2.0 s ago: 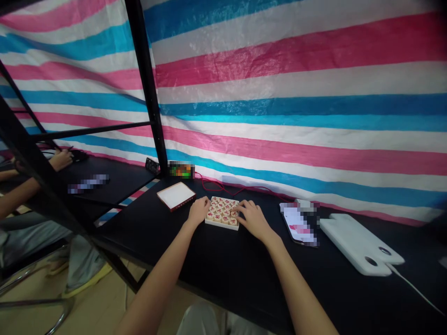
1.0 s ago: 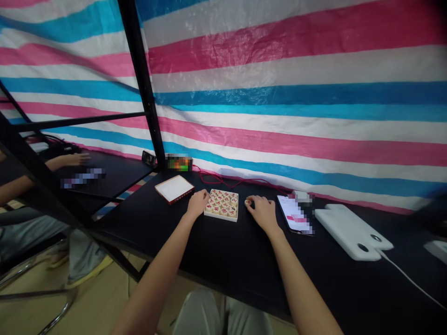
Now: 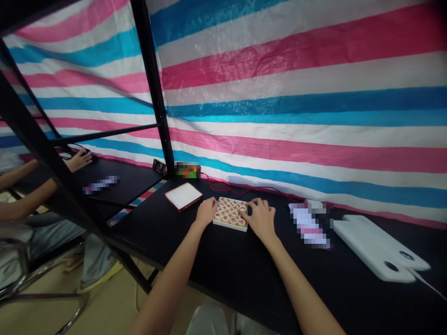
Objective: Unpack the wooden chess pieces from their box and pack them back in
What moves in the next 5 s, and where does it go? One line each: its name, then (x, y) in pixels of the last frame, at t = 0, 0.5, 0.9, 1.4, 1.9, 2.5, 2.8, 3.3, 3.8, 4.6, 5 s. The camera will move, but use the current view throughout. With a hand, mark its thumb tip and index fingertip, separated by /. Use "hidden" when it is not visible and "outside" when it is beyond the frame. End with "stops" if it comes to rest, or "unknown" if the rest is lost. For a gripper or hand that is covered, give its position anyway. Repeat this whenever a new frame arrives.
round wooden chess piece: (243, 210) (267, 216) (261, 215) hidden hidden hidden (252, 203) stops
round wooden chess piece: hidden hidden hidden hidden (241, 205) (242, 202) (264, 201) (262, 206) hidden hidden (258, 205)
right hand: (242, 208)/(246, 206) (269, 216)/(271, 216) (256, 215)/(257, 205) (251, 203)/(251, 200) (241, 206)/(241, 202) (242, 201)/(245, 199) (264, 201)/(266, 199) (257, 210)/(261, 201) (254, 203)/(255, 201) (254, 200)/(253, 194) (242, 227)/(238, 218)

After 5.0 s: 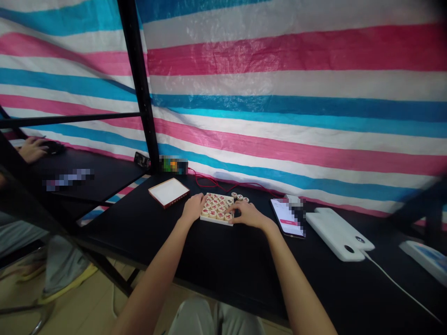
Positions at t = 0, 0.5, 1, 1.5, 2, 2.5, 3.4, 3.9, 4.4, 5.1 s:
round wooden chess piece: (230, 215) (243, 199) (253, 203) stops
round wooden chess piece: hidden hidden hidden (228, 208) (228, 212) (227, 212) (245, 202) stops
round wooden chess piece: hidden hidden hidden hidden hidden hidden hidden (227, 208) (243, 199) (250, 206)
right hand: (230, 222)/(226, 213) (243, 200)/(244, 198) (251, 203)/(252, 200) (226, 212)/(223, 206) (226, 220)/(218, 211) (224, 220)/(218, 211) (243, 205)/(240, 199) (223, 216)/(224, 208) (242, 198)/(245, 196) (252, 210)/(260, 197)

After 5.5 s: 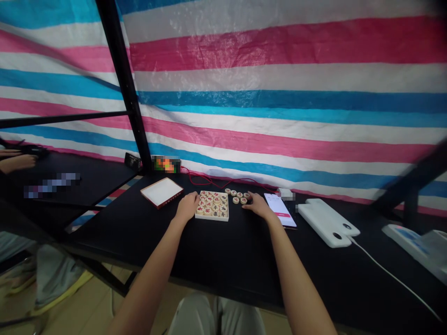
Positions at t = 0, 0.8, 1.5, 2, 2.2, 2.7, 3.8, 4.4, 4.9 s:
round wooden chess piece: hidden hidden hidden hidden hidden (219, 197) (225, 187) (226, 193) hidden
white chess box tray: (212, 206) (212, 206) (212, 206) (212, 206) (212, 206) (207, 205) stops
left hand: (199, 196)/(199, 201) (199, 196)/(199, 201) (198, 198)/(198, 202) (199, 200)/(199, 203) (199, 200)/(198, 203) (195, 198)/(194, 197) (193, 197)/(191, 199) (192, 196)/(189, 199) (192, 196)/(188, 202)
right hand: (244, 207)/(247, 192) (231, 196)/(229, 191) (229, 195)/(232, 192) (234, 198)/(235, 195) (232, 198)/(233, 195) (219, 199)/(218, 194) (224, 188)/(227, 186) (227, 194)/(227, 191) (218, 194)/(217, 188)

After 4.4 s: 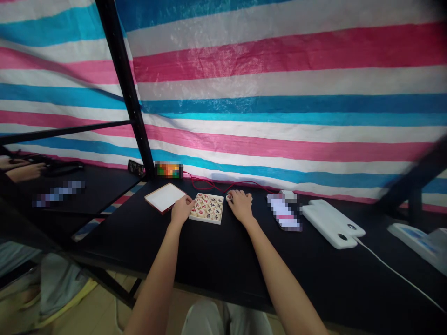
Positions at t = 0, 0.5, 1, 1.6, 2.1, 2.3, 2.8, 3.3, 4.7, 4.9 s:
round wooden chess piece: hidden hidden (211, 199) (211, 199) (241, 191) (233, 199) (230, 203) (230, 200) hidden hidden
round wooden chess piece: hidden hidden hidden hidden hidden hidden hidden (209, 207) (230, 198) hidden
right hand: (229, 198)/(229, 195) (220, 198)/(220, 192) (214, 203)/(207, 197) (210, 203)/(208, 199) (241, 192)/(242, 187) (234, 199)/(234, 196) (232, 202)/(232, 193) (209, 212)/(208, 207) (227, 200)/(227, 196) (207, 213)/(207, 210)

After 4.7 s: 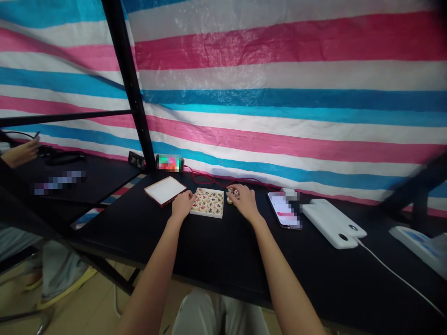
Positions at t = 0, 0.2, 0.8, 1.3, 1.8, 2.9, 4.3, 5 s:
round wooden chess piece: hidden (207, 205) (220, 197) (244, 201) (243, 204) (243, 204) hidden hidden
round wooden chess piece: hidden hidden hidden hidden (214, 199) (252, 196) (252, 205) hidden
round wooden chess piece: hidden hidden hidden hidden hidden hidden (207, 205) (245, 198)
right hand: (228, 194)/(228, 190) (207, 207)/(207, 204) (217, 199)/(218, 194) (244, 205)/(244, 201) (214, 200)/(213, 194) (248, 197)/(249, 194) (204, 209)/(203, 203) (242, 200)/(245, 196)

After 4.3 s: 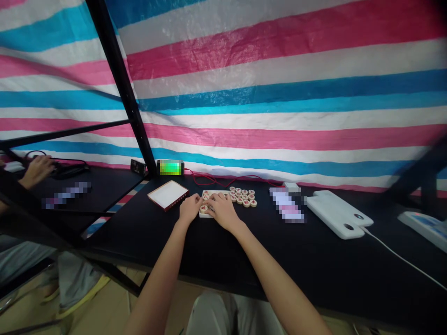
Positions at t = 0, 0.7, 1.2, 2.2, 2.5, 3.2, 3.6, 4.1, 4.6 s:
round wooden chess piece: (209, 206) (246, 196) (253, 207) stops
round wooden chess piece: hidden hidden hidden (208, 205) (207, 204) (245, 203) (244, 207) stops
round wooden chess piece: hidden hidden hidden hidden hidden hidden hidden (206, 198) (226, 196)
right hand: (206, 210)/(205, 205) (243, 198)/(246, 195) (256, 208)/(256, 205) (206, 208)/(207, 204) (206, 210)/(205, 205) (247, 207)/(247, 202) (249, 210)/(245, 200) (205, 202)/(206, 197) (225, 200)/(222, 191)

